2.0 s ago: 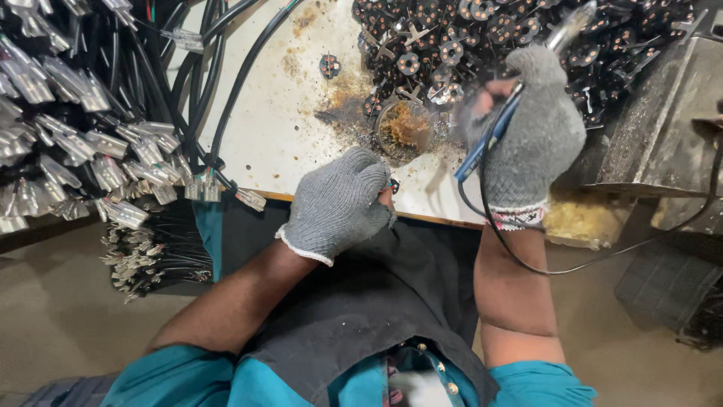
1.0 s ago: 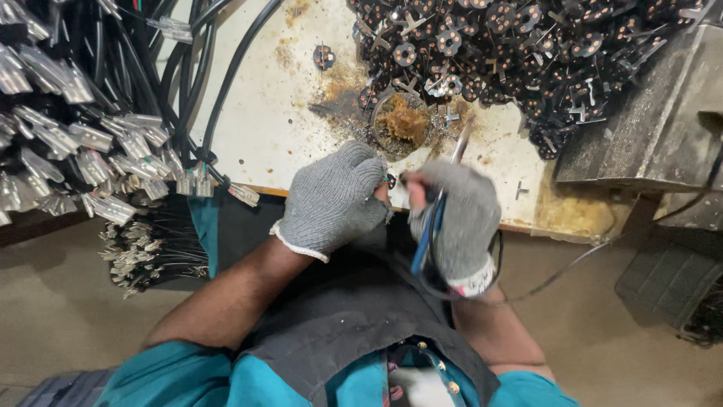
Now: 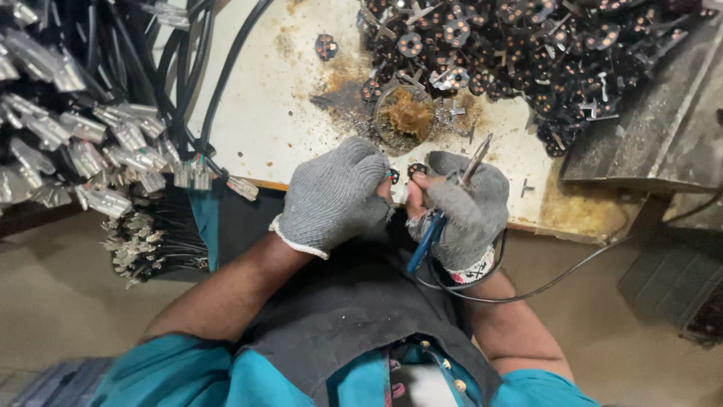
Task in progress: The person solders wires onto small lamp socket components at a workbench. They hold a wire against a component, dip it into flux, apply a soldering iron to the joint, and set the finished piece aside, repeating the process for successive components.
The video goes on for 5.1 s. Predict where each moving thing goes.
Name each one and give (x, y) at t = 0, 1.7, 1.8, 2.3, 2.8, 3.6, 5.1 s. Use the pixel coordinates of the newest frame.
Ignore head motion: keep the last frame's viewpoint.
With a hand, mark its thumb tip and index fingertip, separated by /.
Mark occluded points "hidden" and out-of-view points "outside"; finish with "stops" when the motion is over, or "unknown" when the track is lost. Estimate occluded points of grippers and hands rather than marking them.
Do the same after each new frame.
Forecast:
blue-handled soldering iron: (447, 206) (448, 197) (445, 195) (444, 198) (492, 254) (464, 252) (475, 236)
black cable with red and green wires: (228, 63) hidden (249, 3) (200, 77) (370, 250) (385, 256) (385, 230)
left hand: (385, 183)/(377, 176) outside (295, 21)/(274, 4) (220, 63)/(216, 54) (356, 269)/(359, 249) (373, 279)/(370, 257) (384, 229)/(382, 221)
right hand: (413, 183)/(418, 180) (431, 176)/(429, 166) (424, 177)/(421, 168) (416, 180)/(420, 173) (415, 253)/(423, 250) (405, 256)/(416, 245) (415, 218)/(419, 217)

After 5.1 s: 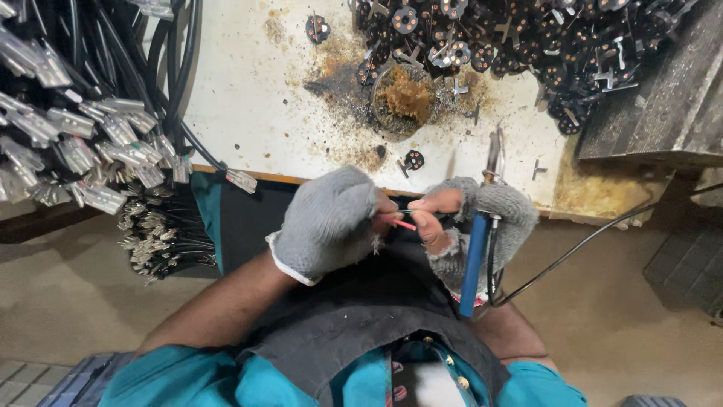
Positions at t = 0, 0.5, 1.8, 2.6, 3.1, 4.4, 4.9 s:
blue-handled soldering iron: (482, 220) (475, 180) (463, 223) (440, 236) (442, 236) (466, 234) (486, 177)
black cable with red and green wires: (390, 218) (343, 112) (379, 173) (384, 176) stops
left hand: (387, 216)/(384, 208) (373, 124)/(359, 113) (392, 176)/(383, 170) (394, 183)/(386, 171) stops
right hand: (419, 204)/(423, 202) (430, 158)/(435, 155) (436, 235)/(450, 192) (422, 226)/(424, 208) (419, 227)/(419, 213) (438, 214)/(449, 198) (437, 176)/(478, 146)

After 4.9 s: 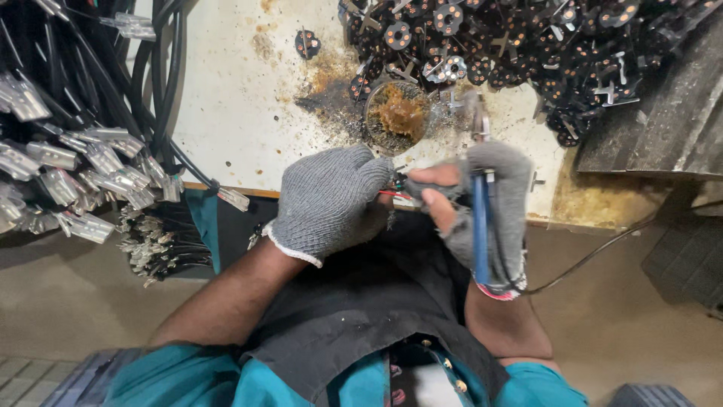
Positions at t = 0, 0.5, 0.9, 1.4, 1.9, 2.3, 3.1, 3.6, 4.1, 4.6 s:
blue-handled soldering iron: (480, 192) (468, 201) (481, 208) (465, 223) (472, 220) (475, 216) (498, 188) (495, 190) (490, 191) (488, 191)
round black lamp socket component: (400, 181) (399, 181) (408, 197) (406, 186) (400, 187) (394, 187) (354, 76) (350, 82) (354, 86) (340, 97)
black cable with red and green wires: (381, 192) (381, 192) (387, 218) (379, 205) (368, 211) (374, 211) (332, 122) (332, 124) (333, 126) (325, 146)
left hand: (385, 201)/(380, 183) (389, 201)/(384, 179) (384, 221)/(395, 203) (395, 218)/(389, 210) (390, 224)/(379, 215) (396, 223)/(383, 210) (358, 128)/(347, 122) (361, 126)/(346, 123) (362, 130)/(347, 125) (355, 142)/(337, 138)
right hand: (431, 189)/(472, 161) (414, 202)/(445, 184) (417, 214)/(465, 183) (399, 229)/(417, 211) (407, 211)/(421, 218) (412, 223)/(453, 195) (438, 171)/(494, 166) (432, 172)/(462, 171) (429, 171)/(468, 165) (427, 173)/(451, 168)

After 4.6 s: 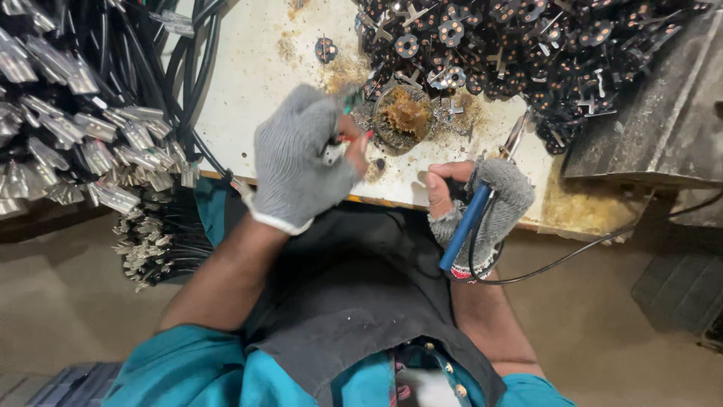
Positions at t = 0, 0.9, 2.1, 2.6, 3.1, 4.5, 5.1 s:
blue-handled soldering iron: (483, 190) (443, 209) (437, 196) (443, 227) (441, 242) (424, 250) (426, 245)
round black lamp socket component: (355, 96) (402, 213) (393, 174) stops
black cable with red and green wires: (339, 139) (377, 221) (380, 180) (377, 184) (381, 187) hidden hidden
left hand: (365, 137)/(350, 132) (386, 248)/(377, 234) (387, 183)/(381, 170) (388, 178)/(383, 168) (386, 184)/(383, 173) (377, 199)/(385, 177) (378, 193)/(381, 178)
right hand: (428, 173)/(450, 168) (412, 207)/(413, 197) (392, 191)/(404, 168) (409, 242)/(429, 200) (415, 230)/(422, 217) (406, 235)/(412, 241) (405, 238)/(408, 225)

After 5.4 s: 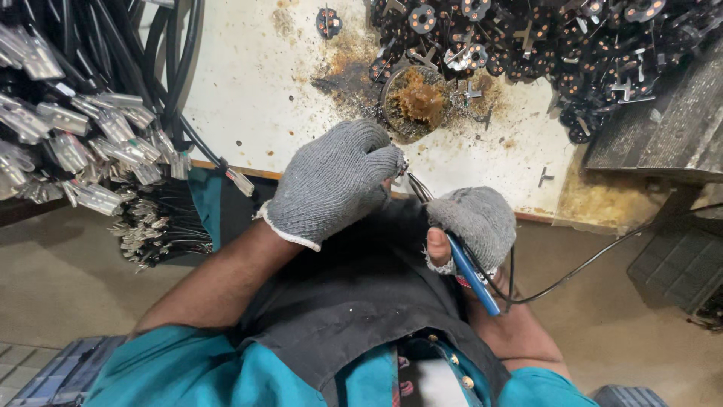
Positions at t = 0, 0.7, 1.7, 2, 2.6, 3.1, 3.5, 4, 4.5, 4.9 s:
blue-handled soldering iron: (448, 236) (435, 242) (547, 99) (524, 74) (530, 168) (500, 188) (469, 199) (463, 187) (433, 228) (468, 189)
round black lamp socket component: hidden hidden hidden hidden hidden (429, 142) (425, 182) (440, 149) (413, 181) (434, 151)
round black lamp socket component: hidden hidden hidden hidden (467, 141) (478, 107) stops
right hand: (426, 226)/(433, 211) (412, 237)/(413, 225) (491, 80)/(552, 58) (486, 55)/(525, 31) (484, 148)/(540, 128) (446, 164)/(462, 153) (431, 180)/(436, 173) (435, 158)/(447, 160) (416, 198)/(426, 204) (426, 167)/(436, 153)

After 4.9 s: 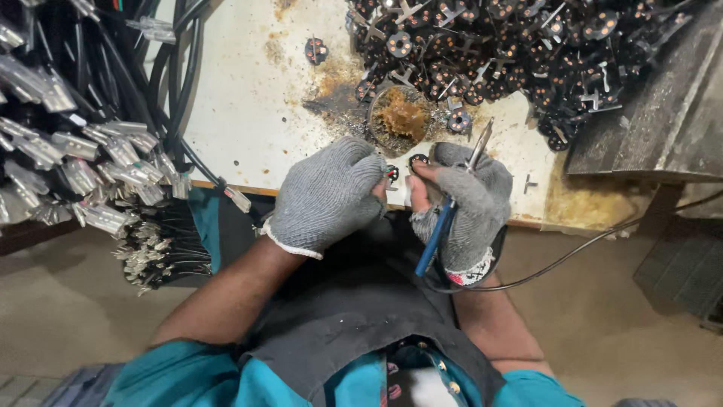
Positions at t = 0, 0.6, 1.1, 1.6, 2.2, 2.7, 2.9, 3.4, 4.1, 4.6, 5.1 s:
blue-handled soldering iron: (454, 198) (450, 201) (483, 207) (450, 199) (445, 196) (448, 197) (447, 196) (499, 234) (471, 245) (474, 242) (485, 235)
round black lamp socket component: (391, 173) (398, 184) (427, 175) hidden hidden hidden hidden hidden hidden hidden hidden
round black lamp socket component: (419, 163) hidden hidden (421, 162) (405, 166) (403, 174) stops
black cable with red and green wires: (382, 177) (381, 185) (350, 206) hidden hidden hidden hidden hidden hidden hidden hidden
black cable with red and green wires: hidden hidden hidden hidden hidden (176, 55) (140, 91) (341, 221) (379, 243) (392, 234) (379, 224)
left hand: (380, 182)/(373, 174) (379, 193)/(373, 175) (337, 216)/(343, 202) (512, 66)/(544, 19) (219, 120)/(199, 106) (203, 109)/(187, 92) (129, 106)/(148, 95) (323, 238)/(338, 233) (387, 266)/(410, 201) (393, 243)/(400, 231) (395, 236)/(399, 222)
right hand: (414, 179)/(421, 165) (394, 203)/(403, 170) (414, 206)/(462, 176) (426, 181)/(423, 161) (402, 176)/(415, 157) (391, 189)/(419, 170) (390, 187)/(419, 170) (425, 236)/(451, 196) (408, 235)/(407, 226) (430, 235)/(415, 224) (412, 224)/(426, 218)

